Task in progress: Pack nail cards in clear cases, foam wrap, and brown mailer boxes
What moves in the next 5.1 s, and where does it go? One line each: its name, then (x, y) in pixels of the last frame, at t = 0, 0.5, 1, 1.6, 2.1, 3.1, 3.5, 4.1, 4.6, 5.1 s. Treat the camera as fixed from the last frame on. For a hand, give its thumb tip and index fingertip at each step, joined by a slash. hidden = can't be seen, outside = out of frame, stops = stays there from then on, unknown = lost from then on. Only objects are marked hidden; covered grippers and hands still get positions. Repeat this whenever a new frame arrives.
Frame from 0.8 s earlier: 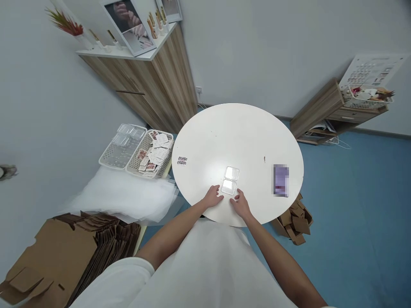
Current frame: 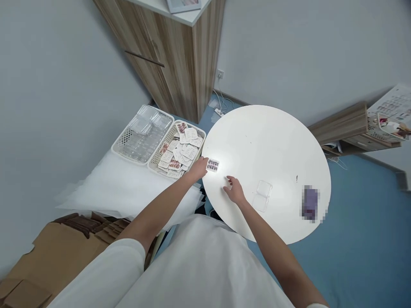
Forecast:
white card of purple press-on nails: (213, 166) (213, 165) (214, 165) (222, 173) (253, 198) (259, 202) (259, 202) (261, 202) (261, 205) (268, 210)
clear hinged plastic case: (262, 195) (262, 195) (262, 195) (262, 195) (262, 195) (262, 195) (262, 195) (262, 194) (263, 197) (270, 201)
left hand: (205, 171)/(209, 162) (205, 168)/(211, 160) (206, 169)/(211, 160) (215, 178)/(220, 165) (245, 204)/(251, 190) (252, 207)/(257, 195) (251, 206)/(257, 195) (255, 207)/(253, 191) (256, 206)/(253, 199) (261, 209)/(258, 203)
right hand: (226, 187)/(227, 177) (217, 173)/(221, 161) (216, 172)/(220, 161) (225, 182)/(230, 168) (255, 207)/(260, 192) (261, 211)/(264, 198) (260, 211)/(264, 198) (263, 211)/(268, 197) (267, 211)/(266, 199) (276, 218)/(275, 204)

